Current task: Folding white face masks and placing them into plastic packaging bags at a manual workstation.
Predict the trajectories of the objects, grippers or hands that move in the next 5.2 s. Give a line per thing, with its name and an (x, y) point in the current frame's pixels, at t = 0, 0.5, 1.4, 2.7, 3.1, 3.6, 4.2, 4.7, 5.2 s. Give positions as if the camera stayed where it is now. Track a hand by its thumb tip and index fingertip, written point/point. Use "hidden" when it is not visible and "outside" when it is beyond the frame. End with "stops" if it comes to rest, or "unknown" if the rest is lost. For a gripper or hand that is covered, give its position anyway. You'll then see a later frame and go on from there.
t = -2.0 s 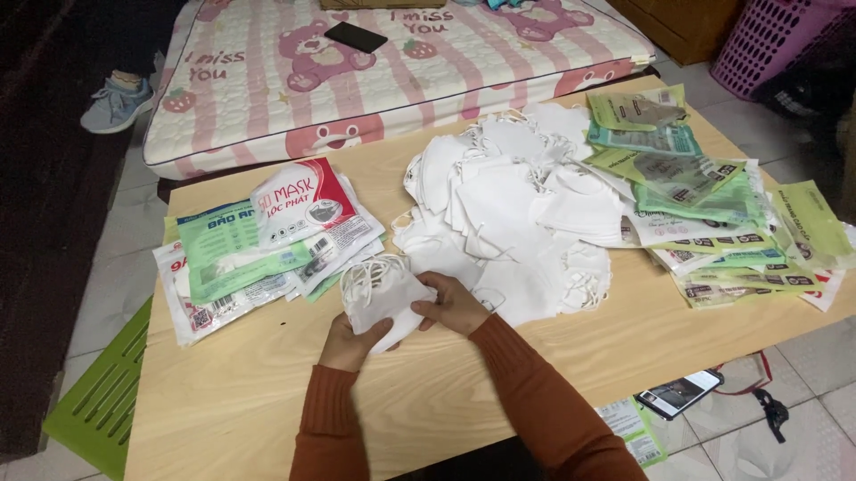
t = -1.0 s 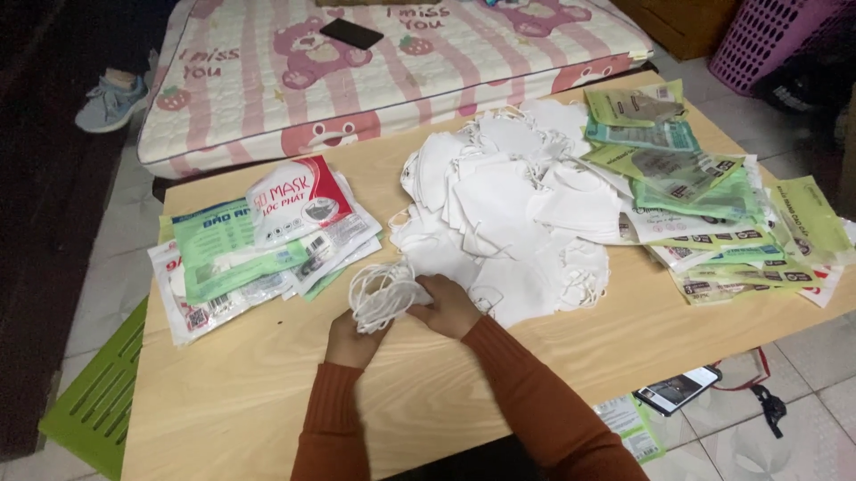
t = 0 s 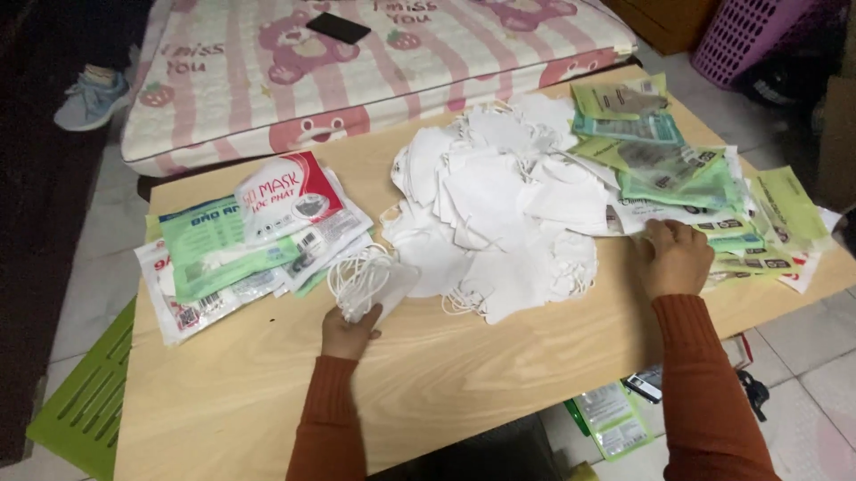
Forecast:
stack of folded white masks: (370, 282) (372, 282) (332, 293) (483, 290) stops
white 9A MASK plastic bag: (651, 218) (634, 224) (615, 249) (372, 366) (354, 331) (349, 342) (340, 340) (334, 338) (334, 334)
left hand: (377, 310)/(371, 303) (378, 309)/(373, 303) (350, 314)/(347, 308) (439, 373)/(410, 322) (378, 368)/(366, 350) (418, 320)/(389, 284) (426, 318)/(407, 281) (415, 329)/(406, 281) (404, 306)/(386, 269)
right hand: (643, 240)/(649, 224) (651, 216)/(654, 212) (649, 252)/(649, 236) (499, 285)/(504, 271) stops

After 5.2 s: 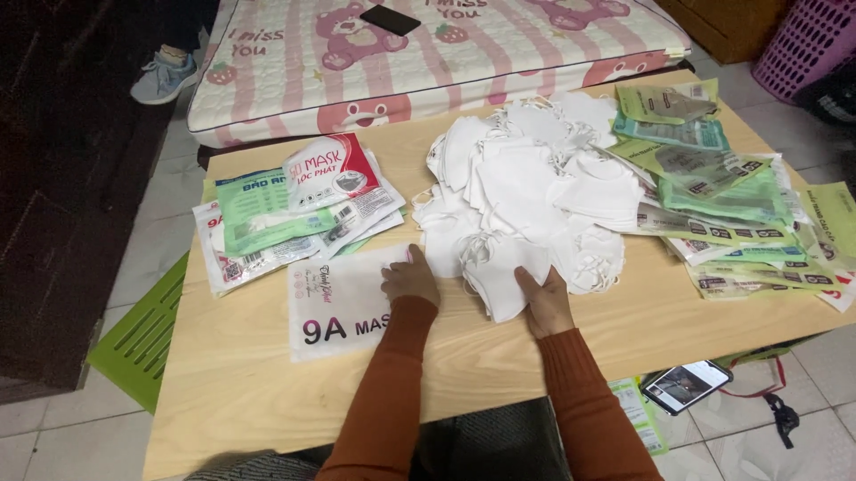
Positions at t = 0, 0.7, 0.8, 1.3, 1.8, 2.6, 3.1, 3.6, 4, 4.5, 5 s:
stack of folded white masks: (503, 275) (492, 285) (481, 303) (428, 361) (431, 307) (403, 311) (415, 310) (417, 319) (414, 318) hidden hidden
white 9A MASK plastic bag: (356, 302) (350, 305) (354, 306) (357, 302) (350, 323) (346, 322) (338, 322) (337, 323) (329, 327) (372, 333) (423, 385)
left hand: (424, 286)/(410, 249) (391, 303)/(396, 301) (392, 309)/(397, 304) (402, 317)/(403, 311) (388, 314)/(388, 304) (404, 317)/(394, 317) (377, 319)/(375, 311) (379, 321)/(376, 308) (387, 320)/(381, 305) (440, 347)/(441, 318) (407, 355)/(389, 316)
right hand: (518, 270)/(524, 258) (511, 277)/(511, 257) (501, 291)/(497, 276) (429, 337)/(411, 315) (445, 291)/(443, 268) (411, 327)/(385, 315) (407, 343)/(396, 332) (428, 319)/(451, 280) (429, 323)/(434, 309) (425, 336)/(429, 341) (429, 323)/(427, 319)

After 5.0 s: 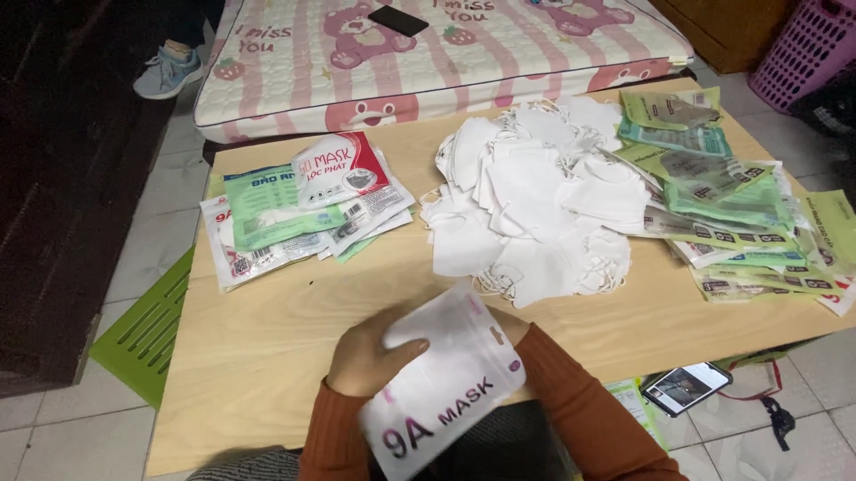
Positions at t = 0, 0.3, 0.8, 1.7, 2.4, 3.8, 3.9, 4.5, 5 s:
white 9A MASK plastic bag: (439, 378) (429, 348) (414, 334) (319, 174) (272, 209) stops
stack of folded white masks: hidden hidden hidden hidden hidden (419, 273) (419, 275) (437, 279) (440, 284)
white face mask: hidden hidden hidden hidden hidden hidden hidden (538, 195) (476, 311)
left hand: (422, 349)/(403, 310) (384, 312)/(379, 309) (367, 300)/(373, 301) (302, 294)/(304, 293) (299, 297)/(301, 296) (407, 262)/(381, 246) (410, 262)/(373, 242) (411, 263)/(412, 248) (420, 257)/(440, 256)
right hand: (441, 319)/(439, 315) (497, 261)/(493, 251) (460, 294)/(453, 297) (350, 196)/(384, 187) (421, 232)/(420, 221) (485, 242)/(484, 231) (477, 247)/(483, 232) (537, 219)/(550, 202) (458, 303)/(452, 280)

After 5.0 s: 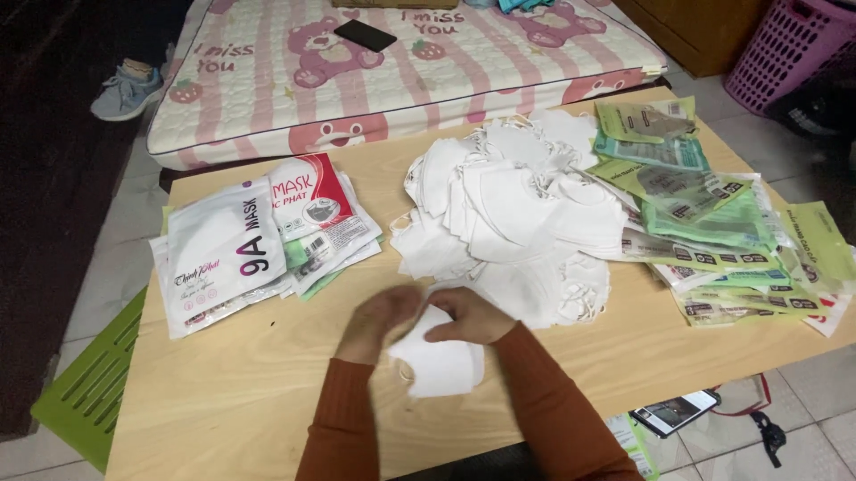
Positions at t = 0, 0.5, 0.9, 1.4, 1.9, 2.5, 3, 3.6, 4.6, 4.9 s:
stack of folded white masks: (408, 321) (414, 308) (389, 295) (379, 302) (396, 307) (391, 320) (398, 314) (398, 313) (388, 305) (387, 305)
left hand: (385, 294)/(409, 290) (395, 306)/(390, 295) (374, 301)/(350, 269) (349, 300)/(339, 279) (368, 306)/(367, 279) (354, 290)/(374, 289) (372, 299)/(344, 270) (369, 301)/(371, 287) (361, 296)/(331, 269) (363, 301)/(363, 285)
right hand: (428, 341)/(421, 315) (493, 236)/(508, 199) (510, 219)/(514, 207) (464, 276)/(471, 259) (469, 275)/(472, 257) (442, 306)/(439, 290) (458, 279)/(471, 249) (462, 270)/(460, 263) (457, 278)/(471, 253) (469, 265)/(468, 257)

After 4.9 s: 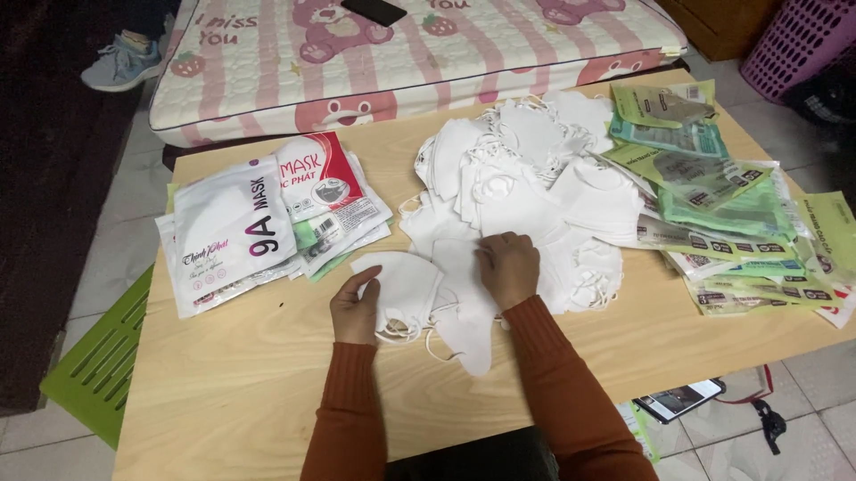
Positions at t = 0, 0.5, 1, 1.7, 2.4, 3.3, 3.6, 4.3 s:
stack of folded white masks: (399, 290) (400, 291) (413, 305) (416, 300) (415, 300) (424, 314) (426, 318) (417, 304)
left hand: (375, 285)/(375, 269) (373, 283)/(374, 268) (386, 278)/(392, 274) (392, 288)/(388, 268) (390, 286)/(388, 269) (393, 282)/(401, 279) (384, 279)/(401, 280) (380, 282)/(386, 283)
right hand: (483, 251)/(482, 243) (483, 259)/(484, 252) (441, 271)/(442, 263) (509, 251)/(510, 238) (519, 246)/(515, 235) (440, 278)/(430, 278) (438, 282)/(425, 284) (473, 270)/(471, 263)

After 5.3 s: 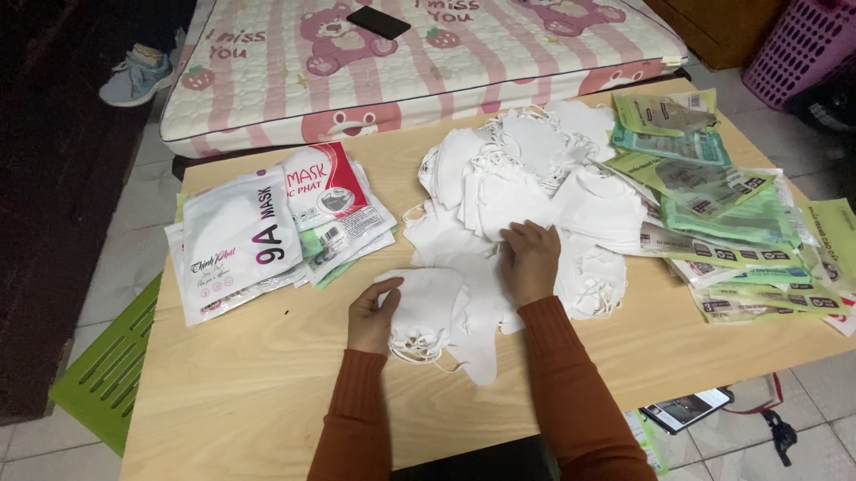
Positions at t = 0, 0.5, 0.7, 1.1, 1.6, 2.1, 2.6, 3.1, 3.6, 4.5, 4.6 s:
stack of folded white masks: (423, 309) (423, 308) (422, 309) (430, 328) (424, 308) (421, 307) (428, 321) (422, 306) (421, 307) (400, 315) (401, 293)
left hand: (396, 293)/(398, 279) (396, 293)/(398, 279) (394, 290)/(399, 279) (424, 306)/(416, 286) (397, 295)/(394, 278) (394, 293)/(391, 281) (388, 288)/(401, 289) (397, 292)/(379, 264) (389, 289)/(391, 276) (360, 281)/(370, 270) (340, 275)/(355, 265)
right hand: (507, 245)/(502, 233) (523, 247)/(509, 234) (505, 252)/(499, 241) (434, 292)/(432, 272) (494, 242)/(494, 229) (494, 230)/(493, 224) (432, 282)/(425, 275) (494, 239)/(498, 219) (515, 229)/(505, 223) (422, 299)/(407, 284) (422, 313)/(416, 291)

